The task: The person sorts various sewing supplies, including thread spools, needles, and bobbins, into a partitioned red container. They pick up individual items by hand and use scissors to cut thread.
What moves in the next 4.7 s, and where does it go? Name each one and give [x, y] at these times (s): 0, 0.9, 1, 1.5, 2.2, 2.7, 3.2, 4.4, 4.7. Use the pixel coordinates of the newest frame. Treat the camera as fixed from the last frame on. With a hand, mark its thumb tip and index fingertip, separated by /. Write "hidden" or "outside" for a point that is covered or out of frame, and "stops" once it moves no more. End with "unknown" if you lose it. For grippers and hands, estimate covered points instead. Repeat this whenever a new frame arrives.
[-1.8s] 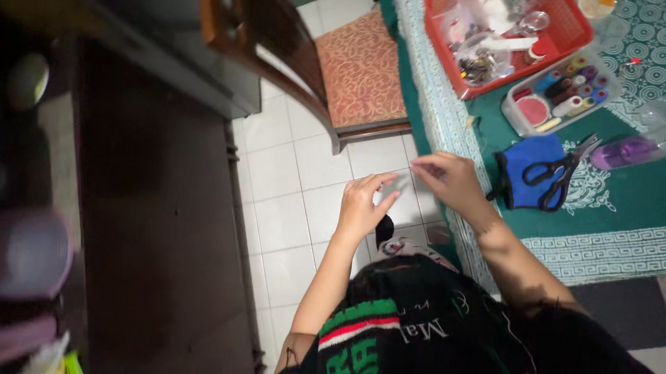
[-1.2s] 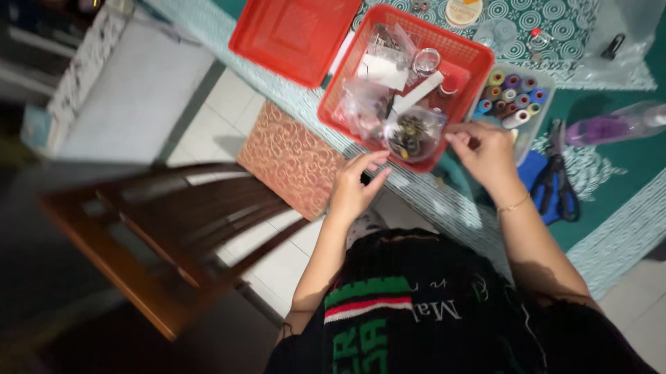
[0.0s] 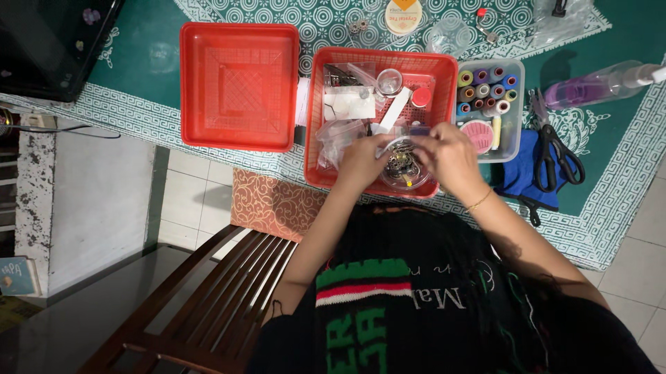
clear round plastic tub of sewing notions: [404, 164] [436, 156] [437, 155] [445, 158] [451, 152] [434, 127] [413, 100] stops
bunch of large silver safety pins: hidden hidden hidden [471, 136] [499, 123] [498, 50] [498, 17] [496, 17] [493, 20]
left hand: [389, 154]/[393, 140] [399, 147]/[406, 123] [397, 149]/[404, 123] [401, 150]/[405, 128] [402, 150]/[405, 128] [388, 144]/[390, 121] [381, 137]/[382, 116] stops
right hand: [419, 153]/[417, 142] [418, 137]/[419, 126] [427, 132]/[429, 122] [493, 114]/[482, 113] [503, 111]/[488, 116] [530, 12]/[534, 8] [496, 26]/[502, 20] [507, 15]/[510, 10] [513, 23]/[508, 17]

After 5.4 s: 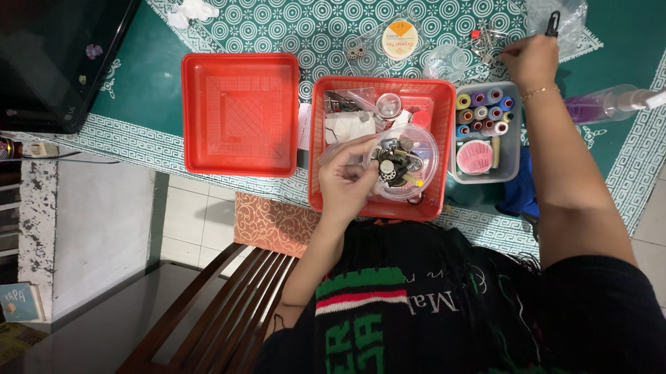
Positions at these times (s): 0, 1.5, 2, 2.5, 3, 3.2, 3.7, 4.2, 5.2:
right hand: [503, 57]/[506, 51] [498, 64]/[499, 58] [491, 65]/[497, 61] [489, 66]/[496, 59] [523, 31]/[514, 33] [507, 27]/[496, 31] [478, 40]/[483, 34] [476, 38]/[482, 36] [484, 142]/[513, 125]

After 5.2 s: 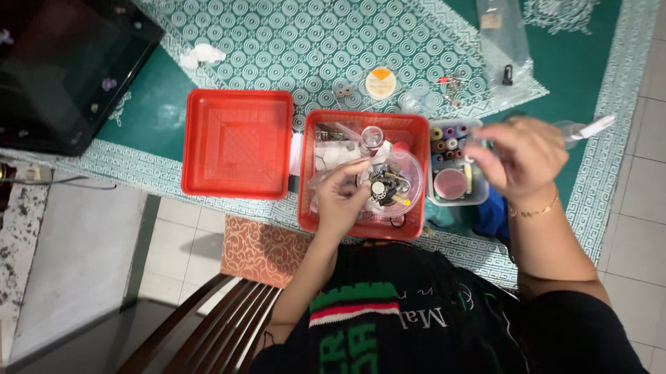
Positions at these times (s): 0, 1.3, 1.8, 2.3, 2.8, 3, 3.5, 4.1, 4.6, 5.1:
clear round plastic tub of sewing notions: [392, 182] [395, 190] [387, 184] [387, 184] [381, 180] [379, 179] [373, 175] [389, 171] [406, 186] [406, 189]
small silver metal fastener: hidden [466, 119] [454, 134] [457, 165] hidden hidden hidden hidden hidden hidden
left hand: [367, 186]/[367, 165] [370, 192]/[370, 172] [364, 188]/[363, 166] [362, 188]/[362, 167] [356, 183]/[353, 163] [355, 183]/[351, 163] [347, 180]/[344, 162] [363, 179]/[358, 160] [387, 192]/[386, 168] [377, 194]/[375, 170]
right hand: [458, 145]/[480, 131] [475, 114]/[463, 130] [463, 113]/[426, 104] [471, 139]/[420, 126] [450, 64]/[452, 91] [430, 92]/[429, 92] [432, 89]/[423, 85] [428, 152]/[425, 139] [398, 174]/[404, 167] [431, 183]/[421, 178]

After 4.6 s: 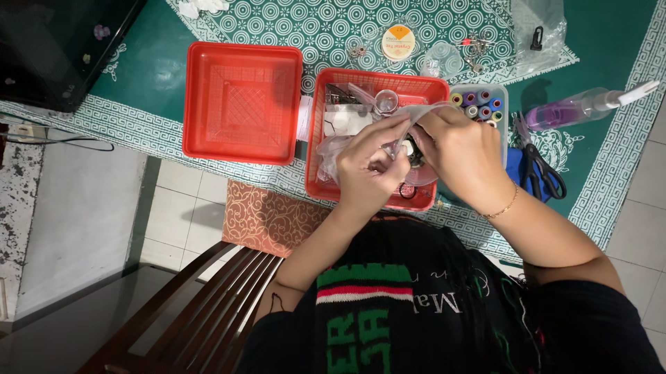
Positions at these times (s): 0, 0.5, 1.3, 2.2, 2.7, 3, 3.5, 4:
clear round plastic tub of sewing notions: [425, 144] [424, 149] [422, 148] [409, 142] [414, 145] [415, 150] [411, 156] [415, 155]
round grey metal button: hidden [441, 149] [446, 150] [494, 94] [523, 61] stops
left hand: [403, 152]/[406, 124] [392, 153]/[392, 126] [390, 151]/[390, 129] [376, 146]/[373, 126] [383, 150]/[378, 127] [389, 158]/[386, 132] stops
right hand: [415, 133]/[422, 126] [451, 143]/[440, 138] [455, 151]/[449, 135] [546, 52]/[546, 39] [555, 45]/[555, 43] [445, 151]/[441, 137] [440, 145]/[429, 132] [426, 142]/[424, 136]

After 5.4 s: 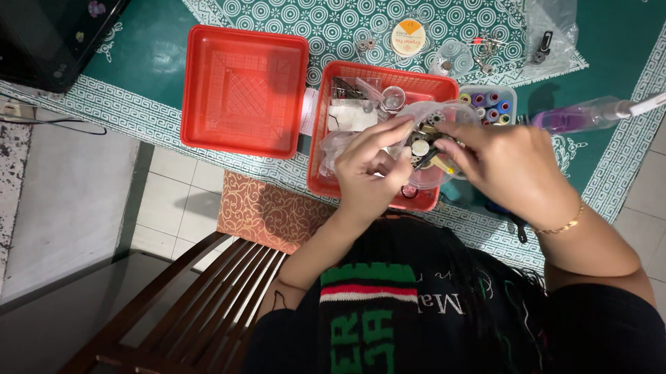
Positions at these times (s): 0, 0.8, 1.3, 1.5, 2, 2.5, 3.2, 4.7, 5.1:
clear round plastic tub of sewing notions: [437, 143] [432, 150] [438, 151] [439, 150] [426, 149] [419, 139] [427, 152] [424, 140] [427, 138]
dark round metal fastener: hidden [439, 151] [444, 156] [448, 158] hidden hidden [542, 57] hidden hidden
brass buckle: [429, 135] [429, 135] [429, 135] [429, 135] [429, 135] [429, 135] [429, 135] [566, 45] [544, 54]
left hand: [407, 152]/[408, 126] [408, 157]/[409, 129] [407, 157]/[408, 130] [407, 157]/[409, 130] [396, 155]/[395, 128] [390, 148]/[388, 121] [400, 160]/[398, 134] [391, 146]/[389, 122] [395, 145]/[393, 120]
right hand: [440, 150]/[442, 129] [430, 161]/[429, 147] [465, 156]/[452, 133] [469, 156]/[457, 135] [593, 20]/[596, 19] [565, 47]/[565, 46] [438, 158]/[446, 145] [577, 46]/[571, 40] [585, 54]/[582, 52]

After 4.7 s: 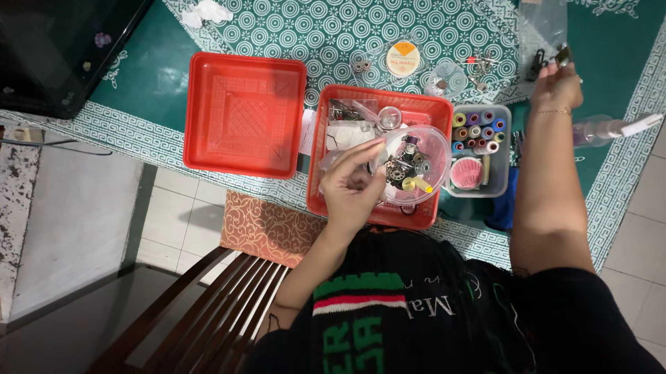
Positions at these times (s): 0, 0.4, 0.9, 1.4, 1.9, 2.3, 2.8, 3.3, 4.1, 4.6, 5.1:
clear round plastic tub of sewing notions: [414, 164] [417, 162] [424, 176] [420, 182] [415, 169] [406, 173] [428, 212] [428, 212] [428, 212] [428, 212] hidden
brass buckle: [563, 55] [540, 66] stops
bobbin with dark purple thread: [411, 140] [411, 140] [411, 140] [423, 163] [479, 158] [494, 158] [429, 178] [425, 188] [403, 182] [427, 216] [508, 206]
left hand: [382, 169]/[379, 146] [386, 168]/[383, 145] [397, 181]/[394, 157] [393, 184]/[391, 160] [388, 169]/[387, 149] [386, 171]/[383, 156] [425, 192]/[430, 164] [408, 189]/[413, 172] [387, 178]/[410, 168] [406, 205]/[424, 191] [500, 216]/[508, 187]
right hand: [575, 55]/[568, 50] [582, 64]/[579, 62] [456, 164]/[460, 151] [427, 171]/[435, 162] [498, 150]/[492, 154] [508, 152]/[500, 149] [443, 178]/[440, 169] [459, 205]/[455, 180] [458, 220]/[463, 206] [449, 221]/[454, 207] [518, 201]/[519, 193]

